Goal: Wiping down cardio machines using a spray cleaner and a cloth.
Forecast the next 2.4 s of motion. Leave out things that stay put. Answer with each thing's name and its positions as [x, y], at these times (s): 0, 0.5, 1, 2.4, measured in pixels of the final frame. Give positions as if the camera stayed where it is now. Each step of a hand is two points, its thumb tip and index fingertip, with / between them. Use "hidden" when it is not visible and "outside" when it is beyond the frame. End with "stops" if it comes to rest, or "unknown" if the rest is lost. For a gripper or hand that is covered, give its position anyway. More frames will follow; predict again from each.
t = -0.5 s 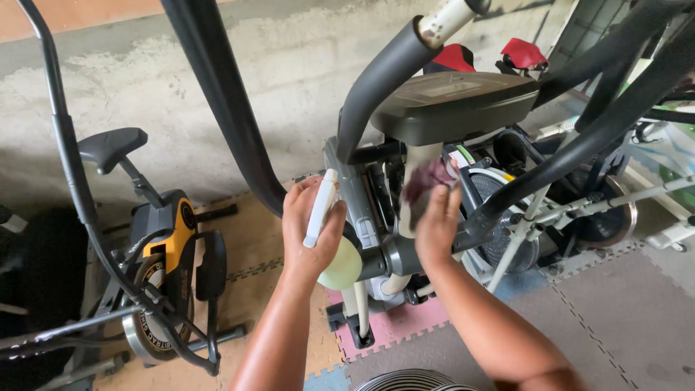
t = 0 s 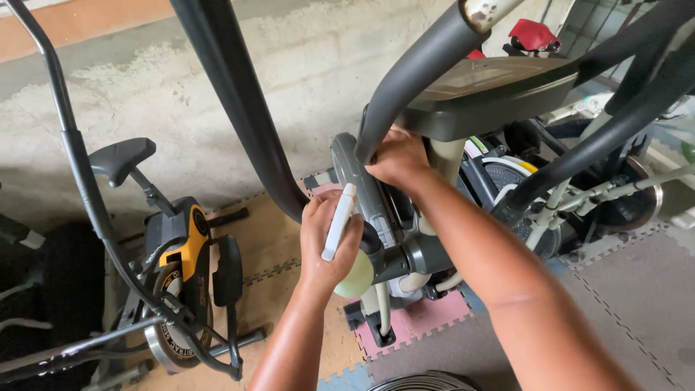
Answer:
pale green spray bottle with white trigger: [349, 253] [368, 260] [380, 255] [348, 242]
purple cleaning cloth: [417, 162] [398, 147] [402, 152] [359, 120]
left hand: [356, 219]/[357, 205] [371, 224]/[370, 209] [375, 220]/[370, 204] [346, 204]/[336, 184]
right hand: [366, 155]/[370, 143] [388, 179]/[387, 153] [405, 160]/[401, 149] [348, 136]/[354, 117]

